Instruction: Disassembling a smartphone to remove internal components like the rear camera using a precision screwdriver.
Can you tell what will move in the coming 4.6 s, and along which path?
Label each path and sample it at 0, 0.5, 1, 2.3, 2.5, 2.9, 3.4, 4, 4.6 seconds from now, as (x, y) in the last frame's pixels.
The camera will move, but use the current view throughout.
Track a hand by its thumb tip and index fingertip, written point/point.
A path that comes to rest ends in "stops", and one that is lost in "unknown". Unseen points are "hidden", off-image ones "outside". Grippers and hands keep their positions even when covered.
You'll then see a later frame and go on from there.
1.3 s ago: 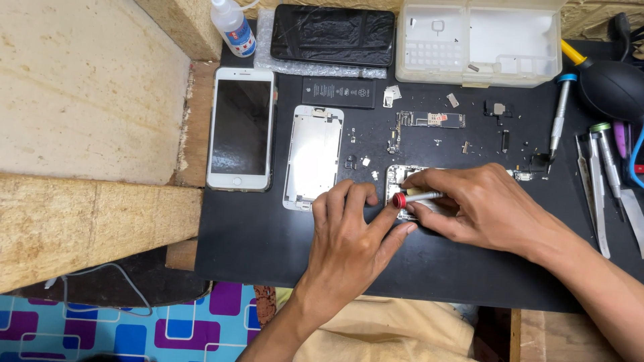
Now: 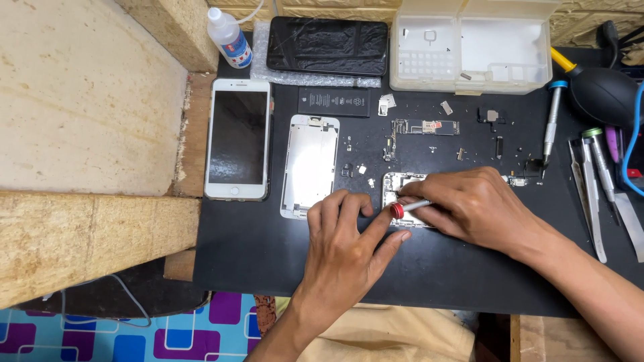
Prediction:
red-capped precision screwdriver: (418, 204) (412, 202) (418, 206) (411, 203) (415, 205) (414, 207) (413, 206) (413, 205) (403, 197)
left hand: (407, 232)/(391, 210) (407, 232)/(385, 222) (405, 231)/(390, 205) (403, 230)/(385, 214) (402, 230)/(388, 208) (401, 229)/(389, 205) (400, 228)/(390, 206) (400, 228)/(389, 206) (400, 229)/(380, 222)
right hand: (411, 207)/(403, 194) (408, 201)/(405, 190) (413, 208)/(406, 188) (408, 198)/(407, 188) (407, 206)/(407, 188) (406, 201)/(404, 188) (400, 196)/(406, 187) stops

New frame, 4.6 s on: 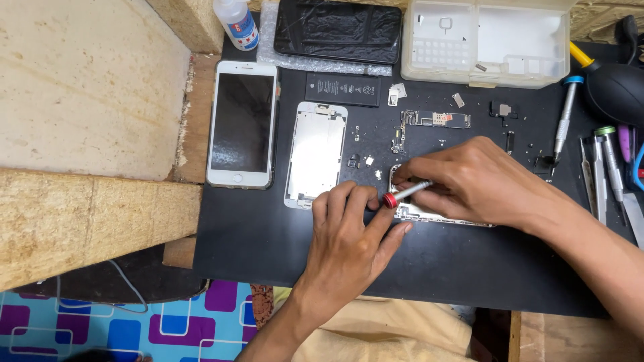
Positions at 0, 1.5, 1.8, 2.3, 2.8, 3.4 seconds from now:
red-capped precision screwdriver: (413, 190) (462, 210) (454, 233) (445, 250) stops
left hand: (408, 222)/(388, 215) (407, 221)/(403, 199) stops
right hand: (408, 194)/(401, 184) (432, 209)/(452, 212) (423, 225)/(447, 225) (429, 238)/(438, 242) (427, 237)/(443, 241) (430, 240)/(437, 247)

